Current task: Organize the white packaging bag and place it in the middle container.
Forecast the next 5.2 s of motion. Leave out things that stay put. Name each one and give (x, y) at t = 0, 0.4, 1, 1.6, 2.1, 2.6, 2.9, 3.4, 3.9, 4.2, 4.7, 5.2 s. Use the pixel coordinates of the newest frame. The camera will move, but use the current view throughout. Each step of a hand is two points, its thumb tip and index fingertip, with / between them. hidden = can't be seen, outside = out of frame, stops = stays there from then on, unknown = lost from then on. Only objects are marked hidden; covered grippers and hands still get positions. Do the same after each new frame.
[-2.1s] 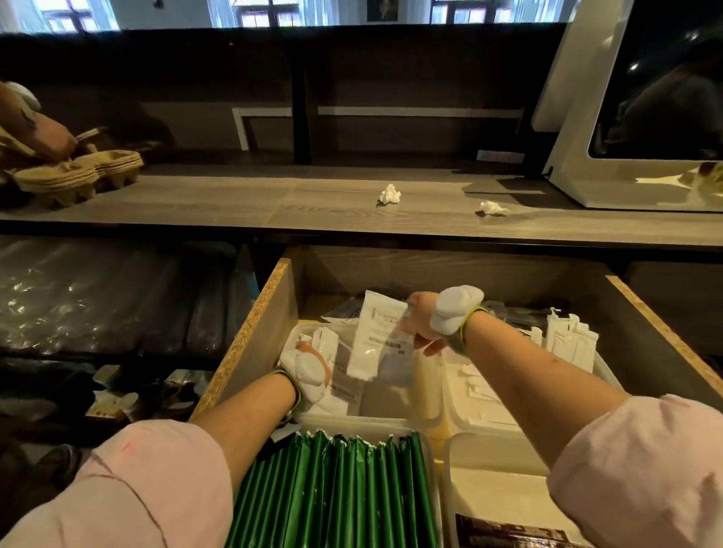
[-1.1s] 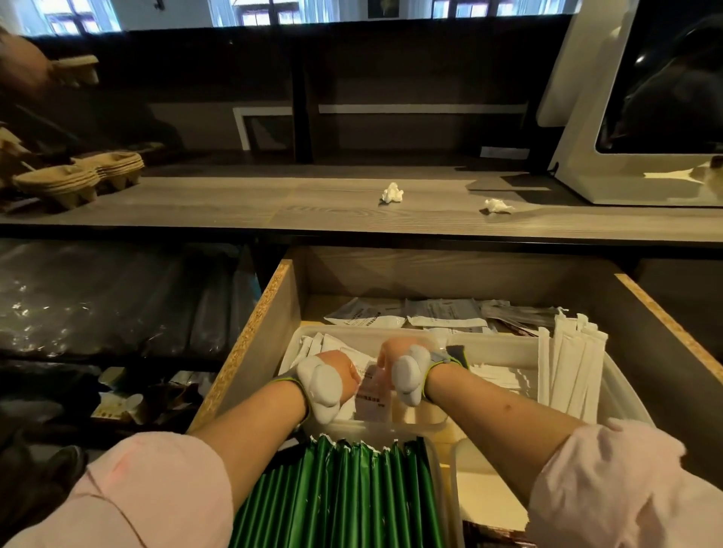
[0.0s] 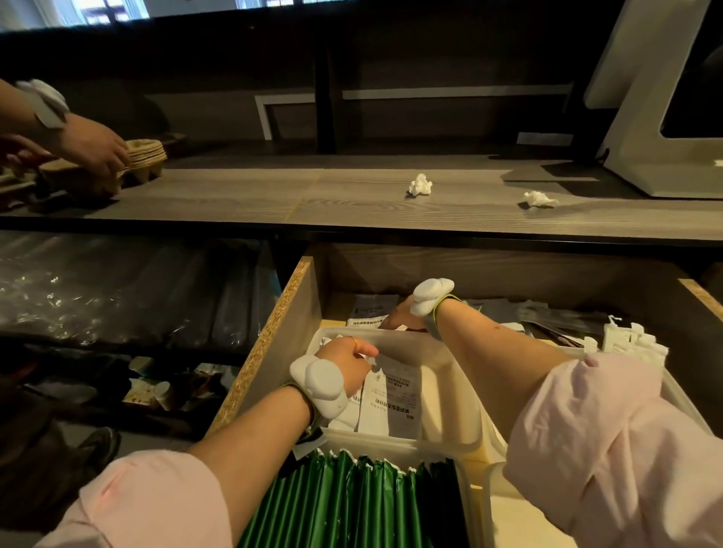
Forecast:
white printed packet: (371, 312) (371, 312) (344, 307) (359, 291) (463, 355) (487, 369) (507, 381) (473, 391) (449, 399) (429, 413) (437, 449) hidden
white printed packet: (476, 318) (476, 318) (476, 318) (476, 318) (476, 318) (468, 304) (434, 312) (427, 344) (425, 345) (418, 345) (405, 349) (397, 381)
white printed packet: hidden hidden hidden hidden hidden (508, 332) (508, 332) (508, 332) (466, 325) (480, 325) (452, 340) (434, 394)
left hand: (361, 358)/(375, 348) (362, 360)/(377, 349) (359, 361)/(373, 351) (330, 297)/(354, 328) (399, 353)/(390, 334) (400, 361)/(425, 352) (406, 307)/(412, 326) (408, 326)/(410, 337) (405, 327)/(405, 338) (400, 327)/(399, 335) (420, 319)/(412, 340) (414, 367)/(387, 378)
right hand: (385, 321)/(393, 326) (371, 325)/(382, 328) (354, 312)/(366, 318) (386, 299)/(377, 290) (487, 316)/(497, 312) (495, 281)/(497, 277) (465, 317)/(466, 308) (490, 334)/(490, 322) (476, 329)/(484, 304) (502, 310)/(500, 306) (437, 335)/(443, 339) (453, 375)/(446, 346)

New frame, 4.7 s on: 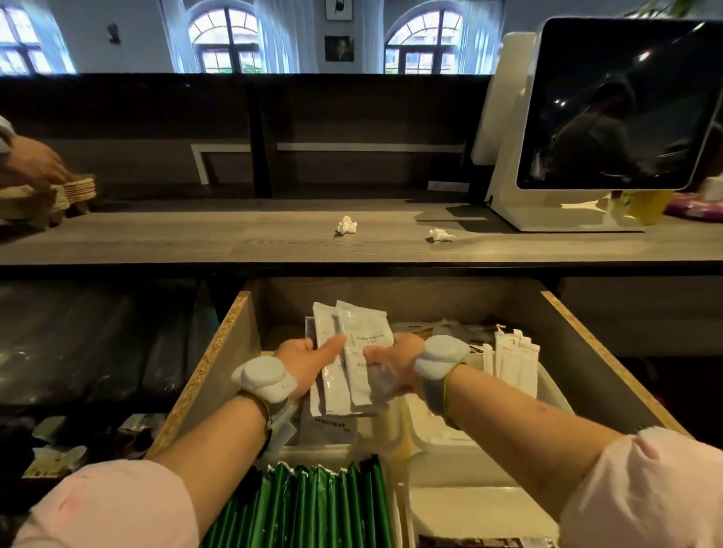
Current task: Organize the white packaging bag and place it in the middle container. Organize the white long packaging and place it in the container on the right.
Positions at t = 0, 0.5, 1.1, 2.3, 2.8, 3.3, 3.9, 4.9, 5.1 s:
white printed packet: (331, 364) (330, 396) (330, 402) hidden hidden hidden hidden hidden hidden
white printed packet: (367, 350) (358, 401) (349, 397) (375, 391) (375, 391) (375, 391) (375, 391) hidden hidden
bunch of white paper-wrapped stirrers: (514, 359) (514, 359) (514, 359) (507, 365) (498, 360) (492, 370) (486, 411) hidden hidden
translucent plastic tub of stirrers: (480, 395) (480, 395) (480, 395) (480, 395) (480, 395) (480, 395) (471, 401) (319, 341) (284, 354)
left hand: (345, 338)/(340, 358) (345, 384)/(322, 399) (321, 405)/(331, 409) (463, 385)/(455, 379) unknown
right hand: (361, 352)/(368, 356) (375, 384)/(371, 361) (346, 422)/(344, 402) (486, 375)/(497, 372) (498, 345)/(484, 365) (488, 314)/(477, 322) (526, 383)/(526, 379) (391, 346)/(395, 349) (357, 359)/(361, 356)

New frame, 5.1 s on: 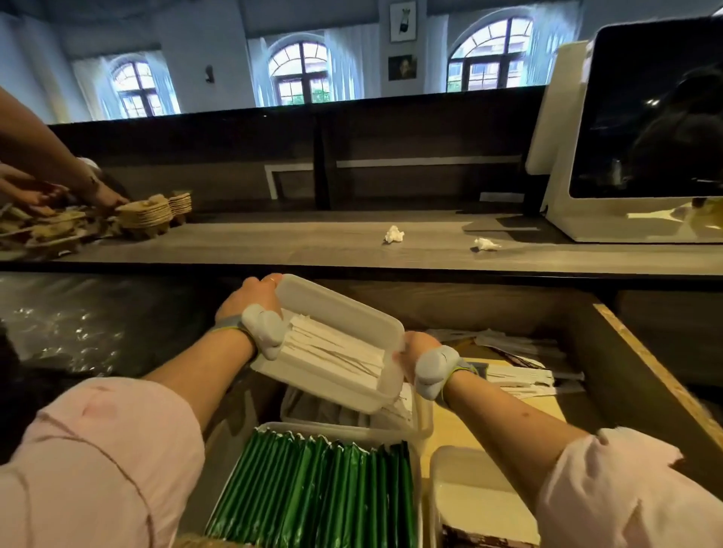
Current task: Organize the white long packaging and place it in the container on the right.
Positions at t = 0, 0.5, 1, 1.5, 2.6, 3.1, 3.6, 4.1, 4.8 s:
translucent plastic tub of stirrers: (330, 345) (357, 377) (350, 370) stops
bunch of white paper-wrapped stirrers: (520, 381) (520, 381) (520, 381) (481, 348) (493, 304) (475, 334) (500, 360) (479, 364) (468, 357)
left hand: (288, 314)/(288, 280) (319, 333)/(323, 303) (468, 359)/(472, 338) (462, 352)/(468, 335) (495, 376)/(469, 339) (458, 437)/(448, 409) (511, 409)/(500, 398) (478, 352)/(483, 353) (450, 342)/(472, 343)
right hand: (395, 355)/(399, 354) (419, 368)/(423, 372) (498, 378)/(502, 348) (483, 374)/(497, 357) (465, 335)/(457, 335) (451, 355)/(448, 343) (492, 290)/(477, 280) (491, 303)/(482, 314) (468, 357)/(460, 357)

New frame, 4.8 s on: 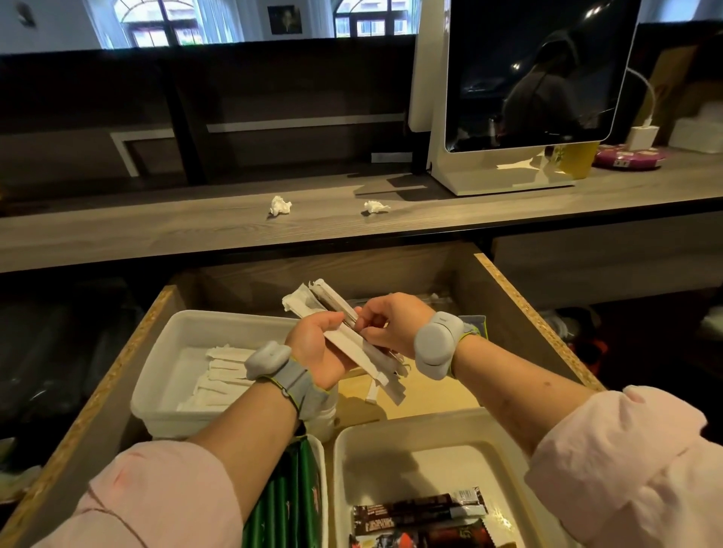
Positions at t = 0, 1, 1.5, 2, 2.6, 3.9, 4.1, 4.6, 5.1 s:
bunch of white paper-wrapped stirrers: (345, 337) (334, 340) (282, 321) (306, 332) (285, 314) (258, 335) (245, 358) (273, 379) hidden
dark brown coffee stick sachet: (367, 339) (362, 353) (390, 369) (386, 475) (408, 486) stops
left hand: (344, 317)/(365, 313) (340, 302)/(352, 315) (271, 292)/(283, 300) (291, 291)/(304, 301) (268, 265)/(284, 284) (227, 287)/(251, 294) (224, 297)/(231, 300) (262, 301)/(273, 300) (286, 304)/(297, 301)
right hand: (362, 329)/(356, 329) (353, 353)/(366, 351) (399, 374)/(402, 371) (428, 451)/(436, 430) (345, 285)/(327, 305) (286, 354)/(284, 347) (272, 371)/(282, 356) (340, 305)/(327, 299) (346, 354)/(345, 311)

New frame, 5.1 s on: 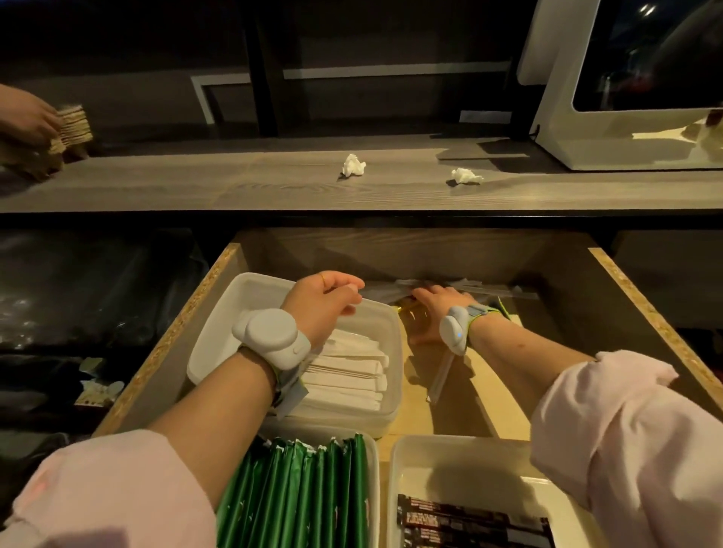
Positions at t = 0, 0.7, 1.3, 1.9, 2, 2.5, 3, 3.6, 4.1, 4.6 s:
bunch of white paper-wrapped stirrers: (458, 289) (432, 341) (440, 244) (348, 295) (351, 302) (410, 338) (415, 349) (403, 343) (391, 340) (377, 308)
yellow Nescafe stick sachet: (403, 306) (432, 334) (485, 331) (477, 340) (484, 333) (448, 316) (436, 329) (457, 291) (466, 477) (465, 507)
left hand: (354, 283)/(367, 281) (361, 285)/(377, 286) (397, 300)/(405, 296) (344, 265)/(362, 271) (348, 270)/(362, 277) (415, 285)/(441, 313) (448, 312)/(450, 344) (413, 296)/(435, 333) (405, 293)/(418, 321) (378, 262)/(391, 283)
right hand: (408, 342)/(411, 292) (434, 345)/(439, 341) (449, 308)/(450, 306) (442, 295)/(435, 311) (448, 287)/(436, 303) (440, 253)/(422, 266) (439, 259)/(444, 274) (505, 222)/(496, 236) (527, 447)/(515, 446) (474, 312)/(436, 339)

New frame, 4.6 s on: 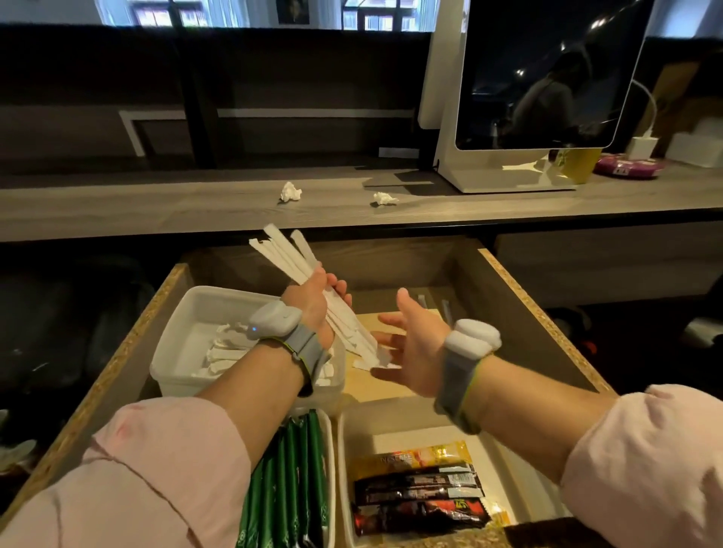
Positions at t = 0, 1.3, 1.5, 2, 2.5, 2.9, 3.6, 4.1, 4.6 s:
bunch of white paper-wrapped stirrers: (320, 294) (250, 298) (247, 327) (291, 345) hidden hidden hidden hidden hidden
few white paper-wrapped stirrers: (397, 361) (397, 361) (397, 361) (397, 361) (370, 341) (370, 336) (401, 326) (387, 313) (354, 288)
left hand: (319, 266)/(330, 279) (218, 255)/(221, 248) (215, 264)/(221, 259) (280, 272)/(293, 266) (327, 301)/(340, 300) (328, 302)/(342, 301) (326, 300)/(340, 300) (319, 298)/(332, 297) (318, 263)/(336, 272)
right hand: (394, 294)/(369, 322) (277, 321)/(288, 320) (279, 333)/(285, 326) (377, 349)/(379, 341) (391, 359)/(398, 362) (392, 359)/(397, 367) (409, 340)/(432, 330) (404, 344)/(404, 346) (335, 305)/(334, 307)

